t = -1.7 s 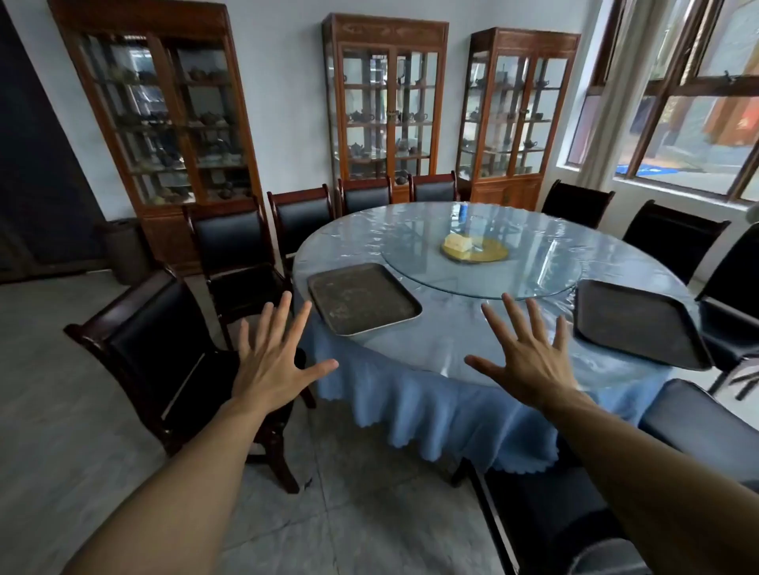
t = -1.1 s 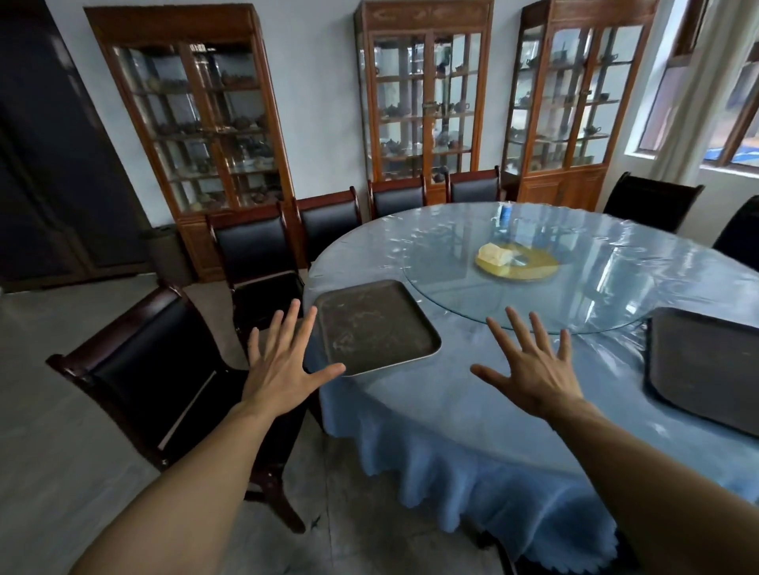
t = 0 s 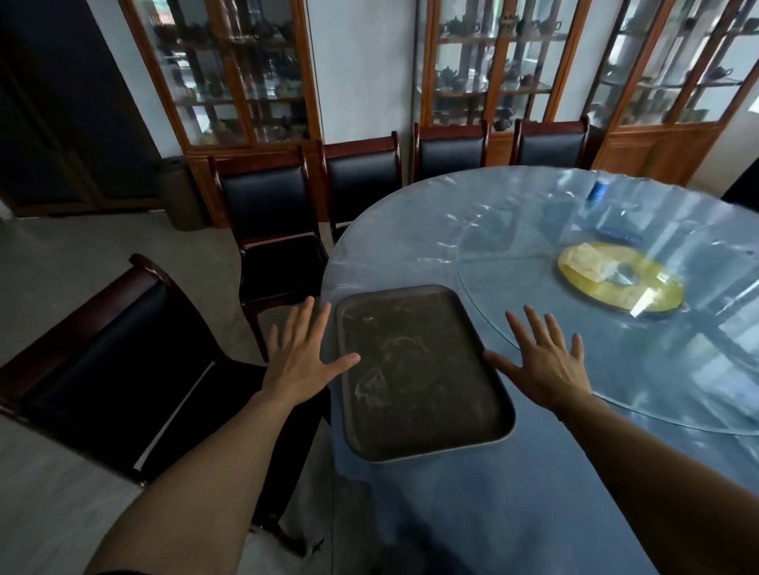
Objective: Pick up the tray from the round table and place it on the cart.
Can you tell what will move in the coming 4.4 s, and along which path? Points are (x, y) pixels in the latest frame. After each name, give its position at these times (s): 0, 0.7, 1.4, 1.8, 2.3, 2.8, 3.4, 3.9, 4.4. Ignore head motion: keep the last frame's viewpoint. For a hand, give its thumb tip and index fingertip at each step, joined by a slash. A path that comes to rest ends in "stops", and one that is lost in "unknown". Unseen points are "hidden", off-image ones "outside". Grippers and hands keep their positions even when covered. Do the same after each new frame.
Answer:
dark tray with white scuffs: (419, 368) (419, 368) (417, 366) (417, 365) (424, 342) (435, 329) (496, 363) (658, 502) outside
left hand: (356, 354)/(322, 301) (357, 329)/(326, 325) (345, 308)/(345, 343) (343, 305)/(347, 342) (346, 271)/(359, 308) (355, 243)/(373, 279) (433, 247)/(441, 291) (599, 306)/(587, 361) outside
right hand: (486, 351)/(508, 309) (458, 335)/(479, 317) (466, 309)/(470, 334) (469, 300)/(471, 334) (492, 278)/(485, 316) (530, 269)/(515, 307) (656, 330)/(615, 369) outside unknown

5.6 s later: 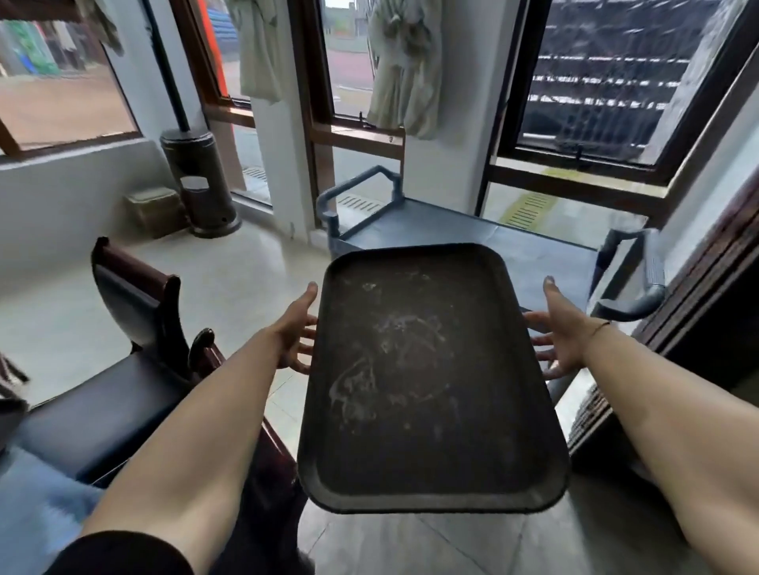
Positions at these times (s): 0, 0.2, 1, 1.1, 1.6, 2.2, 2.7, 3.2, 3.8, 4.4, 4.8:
dark tray with white scuffs: (423, 368) (411, 339) (408, 270) (413, 262) (444, 226) (439, 207) (417, 203) (405, 219) (398, 231) stops
left hand: (317, 280)/(331, 327) (321, 257)/(332, 301) (337, 218)/(347, 252) (343, 213)/(352, 246) (378, 185)/(384, 213) (390, 169)/(396, 194) (387, 170)/(389, 193) (385, 186)/(383, 206) (378, 196)/(375, 214) (377, 202)/(374, 218) (377, 198)/(370, 209)
right hand: (544, 275)/(510, 322) (534, 266)/(502, 310) (489, 219)/(472, 254) (491, 214)/(474, 247) (514, 190)/(497, 220) (505, 181)/(492, 208) (479, 186)/(467, 210) (464, 206)/(452, 224) (456, 219)/(446, 237) (454, 225)/(446, 245) (446, 215)/(456, 230)

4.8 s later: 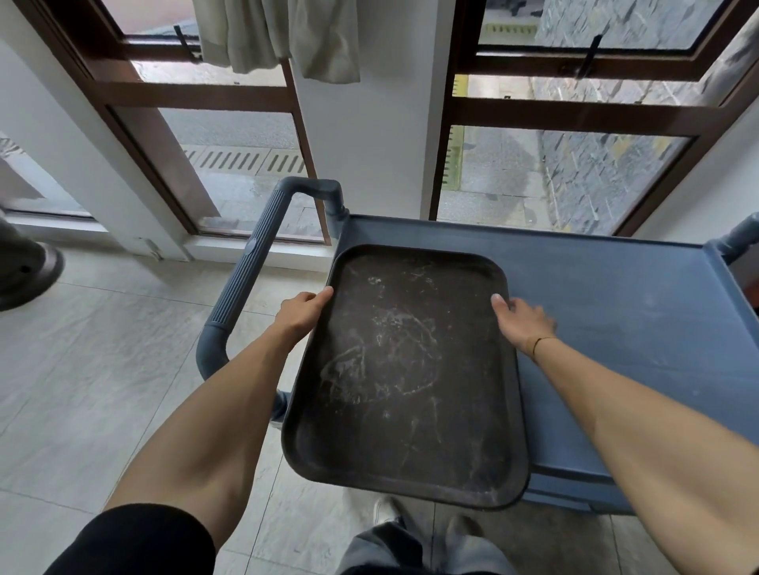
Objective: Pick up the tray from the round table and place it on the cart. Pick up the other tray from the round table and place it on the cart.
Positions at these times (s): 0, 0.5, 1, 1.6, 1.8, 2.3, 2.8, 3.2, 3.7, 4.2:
dark tray with white scuffs: (412, 365) (425, 373) stops
left hand: (331, 286)/(315, 296) (336, 328)/(287, 293) (203, 512)/(105, 487) unknown
right hand: (495, 292)/(508, 301) (445, 283)/(444, 252) (339, 362)/(323, 311) outside unknown

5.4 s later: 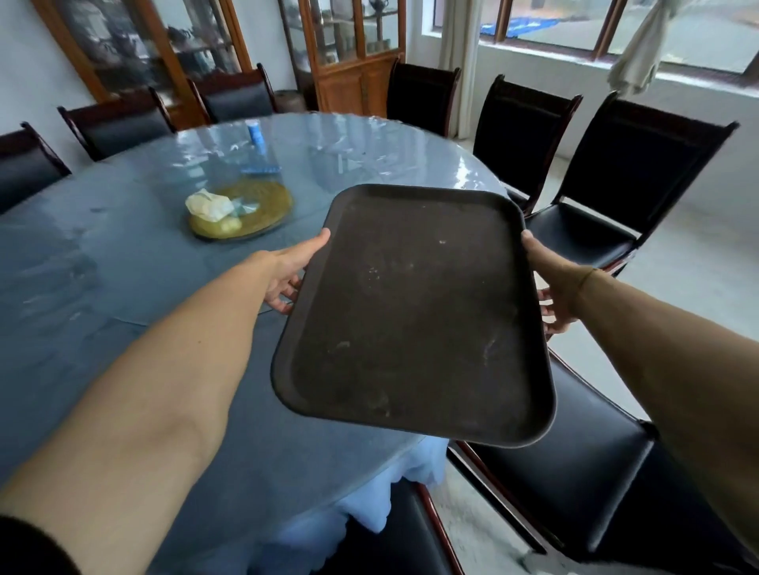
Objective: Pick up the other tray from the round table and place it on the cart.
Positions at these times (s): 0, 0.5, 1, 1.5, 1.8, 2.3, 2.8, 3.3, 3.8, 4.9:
plain dark brown tray: (420, 305) (368, 424) outside outside hidden hidden hidden hidden hidden hidden
left hand: (328, 230)/(327, 281) (203, 285)/(237, 365) (170, 323)/(221, 424) (598, 419)/(508, 503) unknown
right hand: (518, 227)/(517, 280) (539, 284)/(523, 360) outside/(657, 505) unknown

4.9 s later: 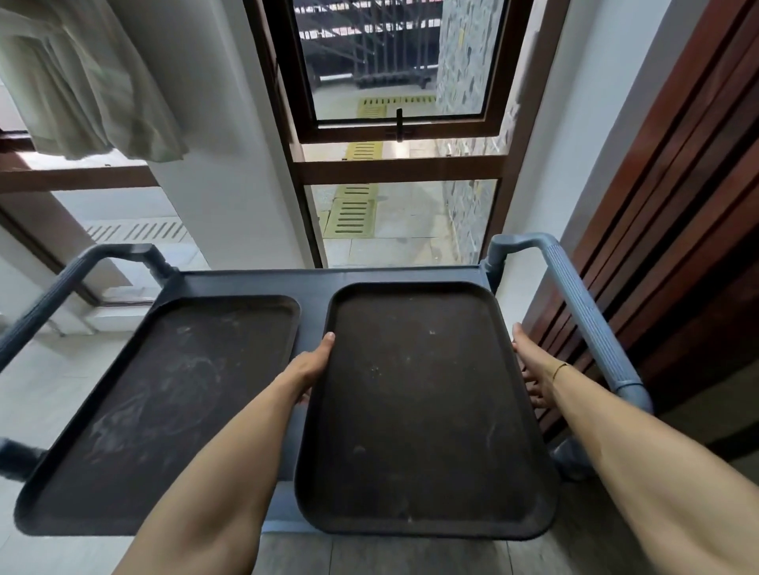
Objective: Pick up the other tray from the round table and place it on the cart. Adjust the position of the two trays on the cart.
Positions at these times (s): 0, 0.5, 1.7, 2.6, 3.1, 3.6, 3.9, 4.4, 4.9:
dark tray with white scuffs: (172, 397) (172, 397) (172, 397) (172, 397) (172, 397) (172, 397) (140, 415) (144, 405) (164, 372)
left hand: (330, 330)/(324, 366) (335, 341)/(329, 374) (337, 361)/(327, 379) (185, 470)/(163, 433) (90, 512)/(110, 453) (86, 555)/(122, 466) (94, 536)/(115, 465) (91, 523)/(121, 461) (119, 476)/(139, 423)
right hand: (514, 316)/(495, 365) (513, 326)/(497, 369) (491, 357)/(502, 359) (315, 406)/(333, 375) (185, 472)/(218, 429) (120, 560)/(167, 474) (139, 539)/(152, 475) (133, 527)/(145, 472) (148, 481)/(163, 432)

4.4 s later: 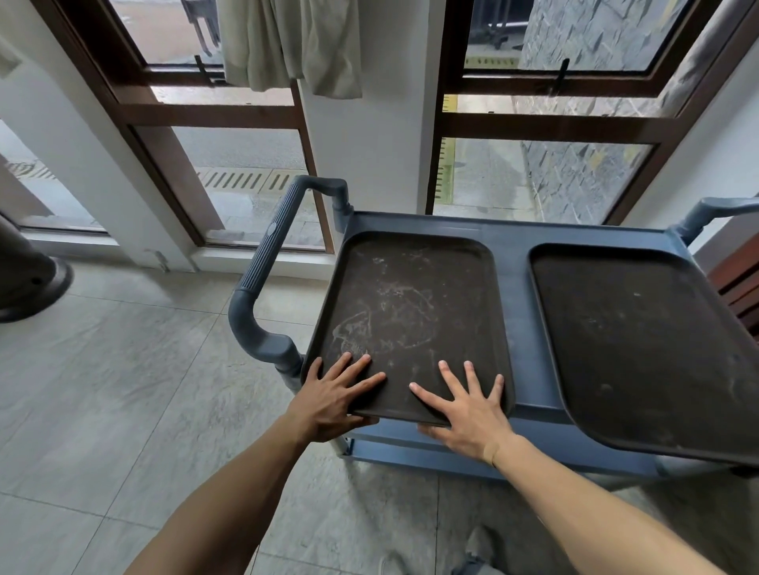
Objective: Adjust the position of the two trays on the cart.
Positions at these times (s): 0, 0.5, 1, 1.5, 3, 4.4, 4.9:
dark tray with white scuffs: (414, 320) (413, 296) (413, 289) (414, 288) (412, 298) stops
left hand: (375, 416)/(383, 368) (375, 382)/(385, 339) (379, 372)/(386, 330) (380, 372)/(386, 330) (374, 410)/(382, 360) (665, 449)/(620, 382) (656, 460)/(635, 389)
right hand: (417, 424)/(413, 380) (417, 387)/(414, 348) (417, 378)/(414, 340) (418, 381)/(414, 341) (416, 418)/(421, 370) (754, 460)/(714, 397) (719, 470)/(697, 402)

